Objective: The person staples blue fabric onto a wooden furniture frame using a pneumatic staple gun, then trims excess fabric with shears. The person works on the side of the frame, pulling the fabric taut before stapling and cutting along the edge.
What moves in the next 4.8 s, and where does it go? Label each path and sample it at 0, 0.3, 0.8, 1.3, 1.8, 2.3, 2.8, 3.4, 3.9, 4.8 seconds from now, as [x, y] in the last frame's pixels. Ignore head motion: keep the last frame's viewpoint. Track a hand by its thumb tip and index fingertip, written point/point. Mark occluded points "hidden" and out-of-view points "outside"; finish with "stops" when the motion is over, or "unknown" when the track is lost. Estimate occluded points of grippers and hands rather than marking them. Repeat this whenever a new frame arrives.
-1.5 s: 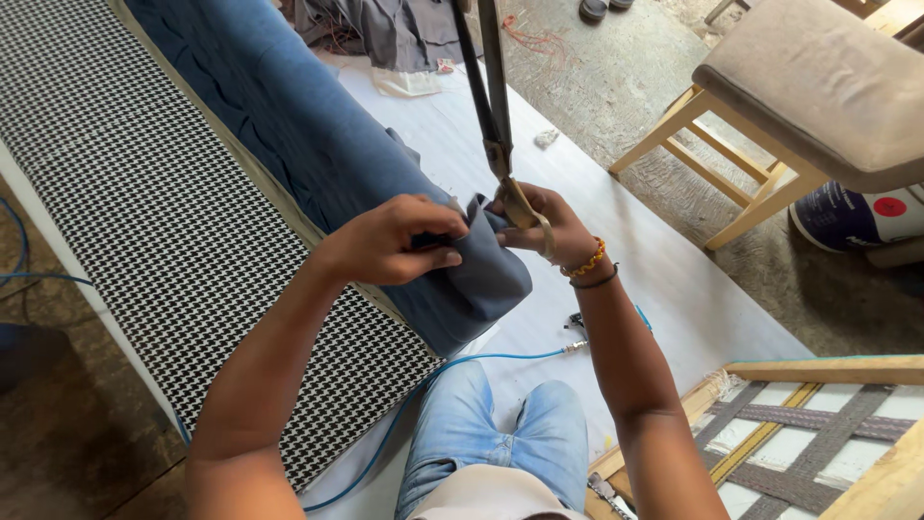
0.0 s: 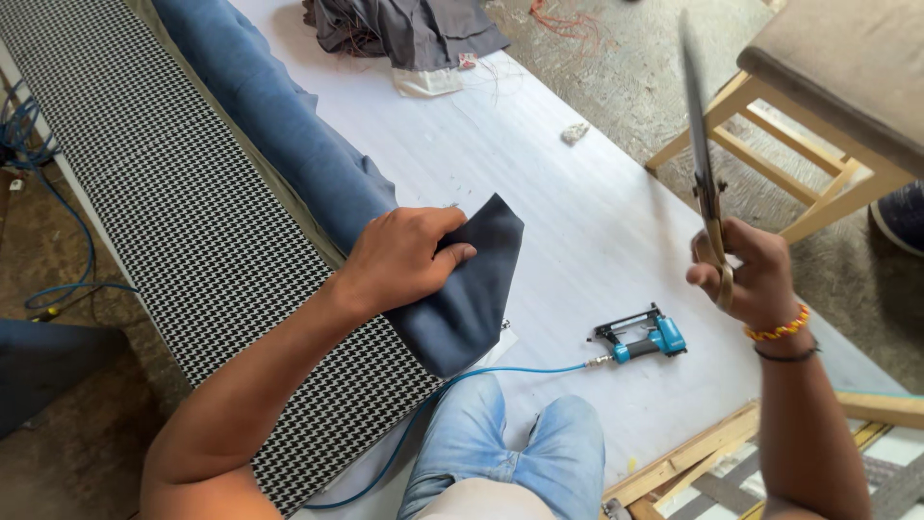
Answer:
large brass-handled shears: [706, 185] [715, 218] [700, 244] [681, 247] [685, 246] [639, 265] [627, 274] [606, 267] [612, 281] [582, 288]
blue upholstery fabric flap: [474, 274] [480, 273] [490, 288] [496, 312] [483, 333] [509, 320] [582, 288] [609, 334] [561, 276] [535, 295]
left hand: [471, 249]/[454, 235] [473, 232]/[473, 219] [501, 237]/[503, 234] [545, 258]/[537, 246] [550, 249]/[541, 251] [558, 270]/[557, 261] [567, 271]/[562, 270] [591, 303]/[593, 301] [561, 265]/[548, 252] [554, 253]/[552, 245]
right hand: [684, 279]/[704, 253] [721, 311]/[774, 251] [741, 334]/[763, 261] [745, 303]/[762, 231] [748, 295]/[760, 235] [690, 281]/[712, 257] [676, 291]/[689, 267] [662, 278]/[667, 255] [664, 295]/[674, 277] [609, 324]/[615, 284]

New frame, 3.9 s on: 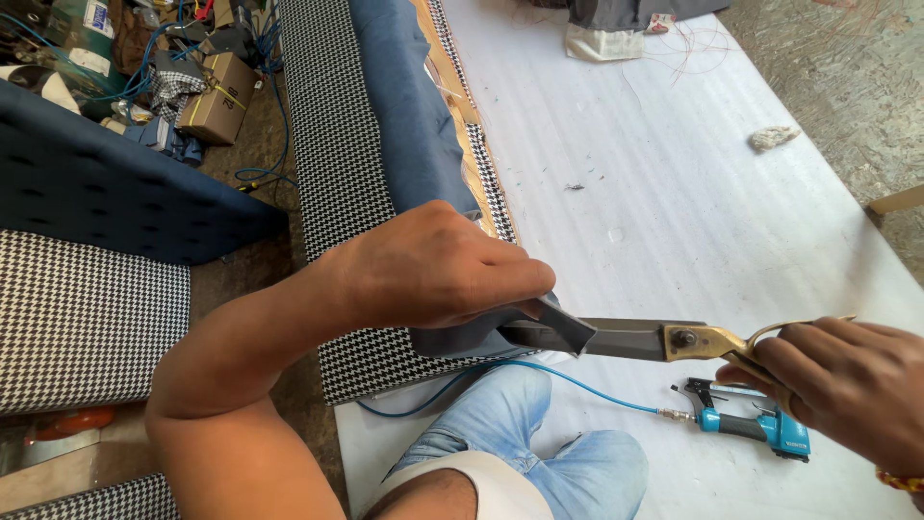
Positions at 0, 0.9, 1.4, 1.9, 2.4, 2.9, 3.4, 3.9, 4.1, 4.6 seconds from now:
large brass-handled shears: [679, 341] [621, 335] [628, 335] [639, 323] [652, 339] [653, 344] [666, 353] [708, 360] [691, 357] [683, 357]
blue upholstery fabric flap: [527, 318] [497, 325] [488, 334] [478, 337] [469, 344] [466, 342] [463, 329] [438, 330] [435, 333] [445, 336]
left hand: [532, 305]/[524, 284] [536, 288]/[535, 278] [544, 307]/[551, 290] [526, 296]/[519, 286] [539, 330]/[534, 305] [534, 322]/[527, 298] [503, 288]/[499, 275] [521, 290]/[506, 276] [522, 294]/[511, 285] [537, 332]/[531, 307]
right hand: [741, 387]/[770, 372] [633, 389]/[668, 347] [669, 391]/[691, 337] [698, 385]/[738, 347] [699, 410]/[733, 373] [703, 416]/[747, 388] [712, 433]/[752, 394] [758, 446]/[792, 410] [745, 440]/[779, 406] [732, 435]/[768, 412]

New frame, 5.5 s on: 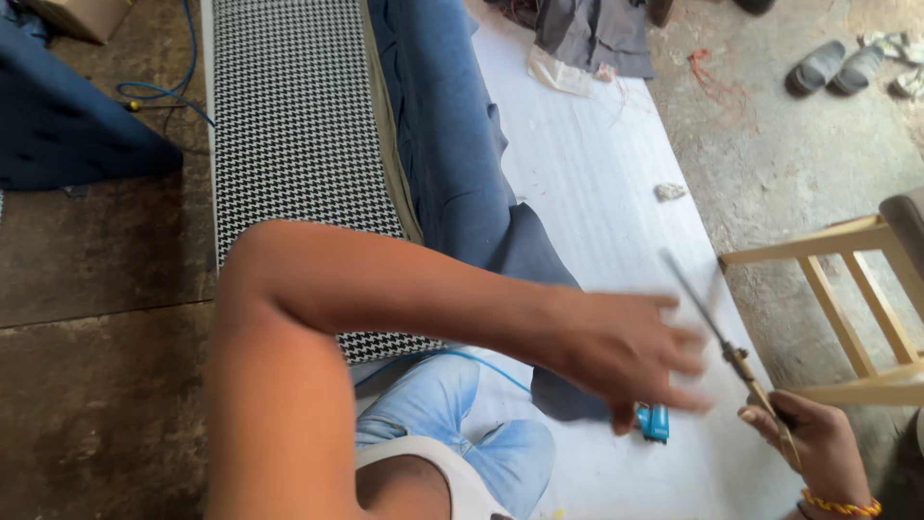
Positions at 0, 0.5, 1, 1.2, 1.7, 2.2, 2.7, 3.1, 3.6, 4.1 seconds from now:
large brass-handled shears: [738, 361] [726, 346] [681, 362] [672, 319] [683, 347] [710, 516] [401, 480] [409, 474] [401, 439] [390, 449]
blue upholstery fabric flap: [549, 282] [537, 317] [523, 322] [522, 319] [540, 369] [571, 369] [557, 389] [578, 412] [581, 392] [590, 378]
left hand: [626, 431]/[684, 394] [505, 394]/[546, 292] [473, 459]/[482, 429] [478, 457]/[491, 412] [519, 441]/[548, 421] [538, 430]/[575, 411] [528, 467]/[545, 457] [537, 469]/[563, 466] [524, 463]/[545, 471] [511, 455]/[539, 458]
right hand: [742, 418]/[752, 414] [681, 398]/[670, 398] [583, 371]/[605, 365] [567, 351]/[590, 340] [579, 376]/[603, 395] [575, 463]/[587, 481] outside outside/[346, 501] [369, 470]/[341, 446] [367, 484]/[335, 473]

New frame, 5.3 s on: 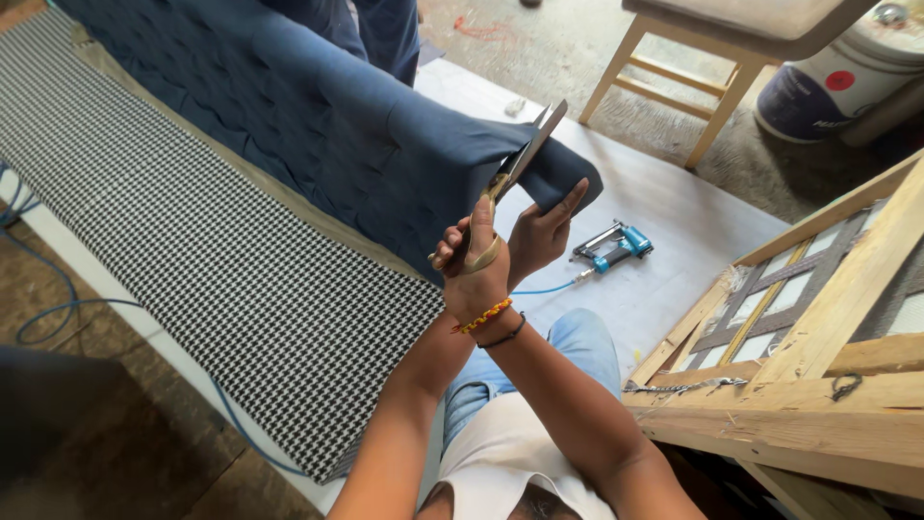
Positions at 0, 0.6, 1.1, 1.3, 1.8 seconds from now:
large brass-handled shears: [501, 181] [621, 180] [636, 275] stops
blue upholstery fabric flap: [560, 173] [606, 267] [638, 333] [638, 333] hidden
left hand: [567, 213]/[584, 180] [510, 315]/[520, 303] [444, 178]/[440, 168] [474, 168]/[458, 137] [479, 162]/[458, 122]
right hand: [489, 201]/[465, 227] [606, 198]/[589, 218] [620, 259]/[604, 276] [625, 261]/[613, 279] [607, 284]/[619, 295]

